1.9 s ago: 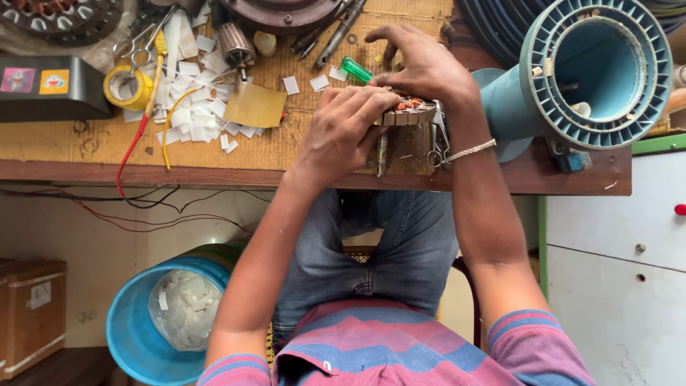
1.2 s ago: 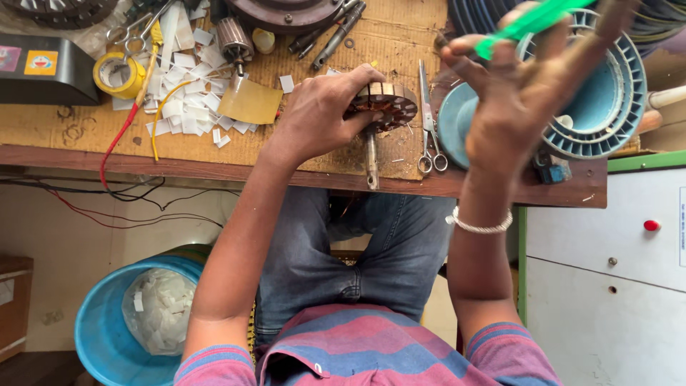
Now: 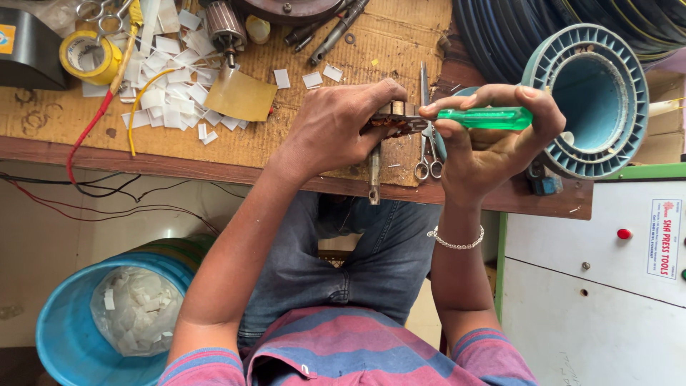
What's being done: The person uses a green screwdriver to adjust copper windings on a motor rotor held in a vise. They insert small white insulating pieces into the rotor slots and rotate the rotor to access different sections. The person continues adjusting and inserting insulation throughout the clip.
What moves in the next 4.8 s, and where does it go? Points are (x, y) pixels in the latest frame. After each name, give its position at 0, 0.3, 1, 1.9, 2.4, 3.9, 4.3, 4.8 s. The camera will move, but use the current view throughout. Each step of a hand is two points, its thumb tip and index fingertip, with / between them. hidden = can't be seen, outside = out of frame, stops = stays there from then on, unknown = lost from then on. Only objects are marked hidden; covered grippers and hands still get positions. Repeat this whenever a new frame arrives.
green-handled screwdriver: (459, 119) (455, 123) (455, 106) (478, 136) (464, 121) (379, 84) stops
curled yellow sandpaper piece: (240, 95) (240, 95) (240, 95) (240, 95) (240, 95) (240, 95) (240, 95) (251, 79)
left hand: (394, 131)/(399, 96) (393, 130)/(396, 96) (395, 132)/(402, 94) (376, 134)/(388, 94) (378, 137)/(393, 96) (378, 124)/(398, 100) (246, 97)/(227, 69) (226, 85)/(225, 75)
right hand: (439, 122)/(525, 97) (445, 129)/(521, 96) (430, 115)/(504, 60) (472, 139)/(537, 119) (445, 118)/(512, 88) (427, 114)/(434, 96) (438, 164)/(437, 161) (441, 171)/(442, 166)

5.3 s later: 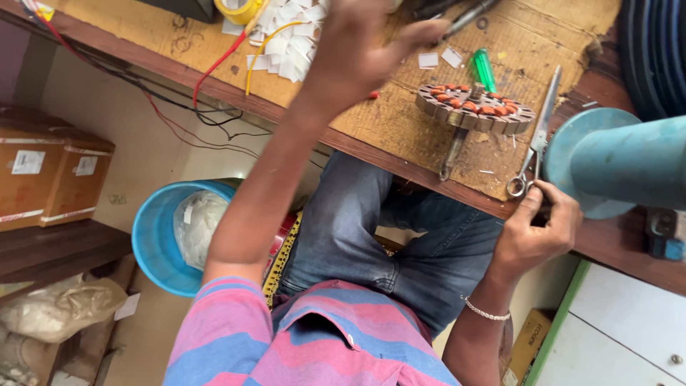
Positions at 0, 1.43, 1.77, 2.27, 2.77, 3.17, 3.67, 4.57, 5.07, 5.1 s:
round stator with copper and dark coils: hidden hidden hidden hidden hidden outside outside (590, 17) (583, 7) (582, 5)
left hand: (413, 34)/(391, 7) (188, 122)/(189, 117) (211, 172)/(214, 170) (274, 190)/(277, 185) unknown
right hand: (535, 193)/(536, 189) (543, 200)/(544, 191) (551, 204)/(555, 197) (552, 208)/(555, 200) (555, 206)/(555, 197) (554, 203)/(555, 197) (552, 209)/(559, 205) (557, 207)/(563, 202) stops

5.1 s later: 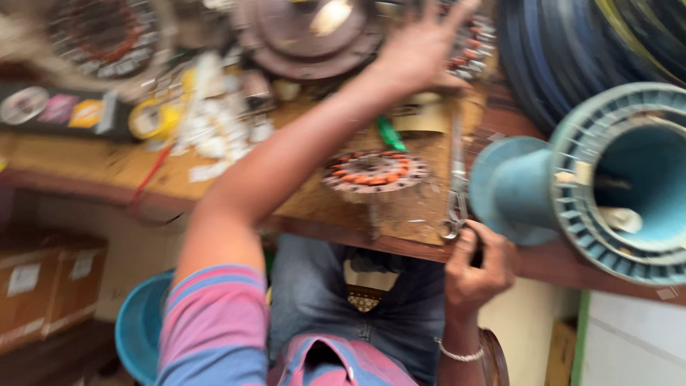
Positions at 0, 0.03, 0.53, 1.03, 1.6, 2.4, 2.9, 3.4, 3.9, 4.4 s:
round stator with copper and dark coils: (448, 41) (446, 39) (444, 41) (429, 41) (429, 41) hidden hidden hidden hidden hidden
round stator with copper and dark coils: (102, 27) (102, 27) (102, 27) (138, 46) (109, 42) (308, 44) (443, 45) (436, 44) (445, 54) (432, 68)
left hand: (457, 89)/(472, 1) (458, 87)/outside (449, 89)/(463, 18) (172, 60)/(141, 53) (142, 84)/(102, 29) unknown

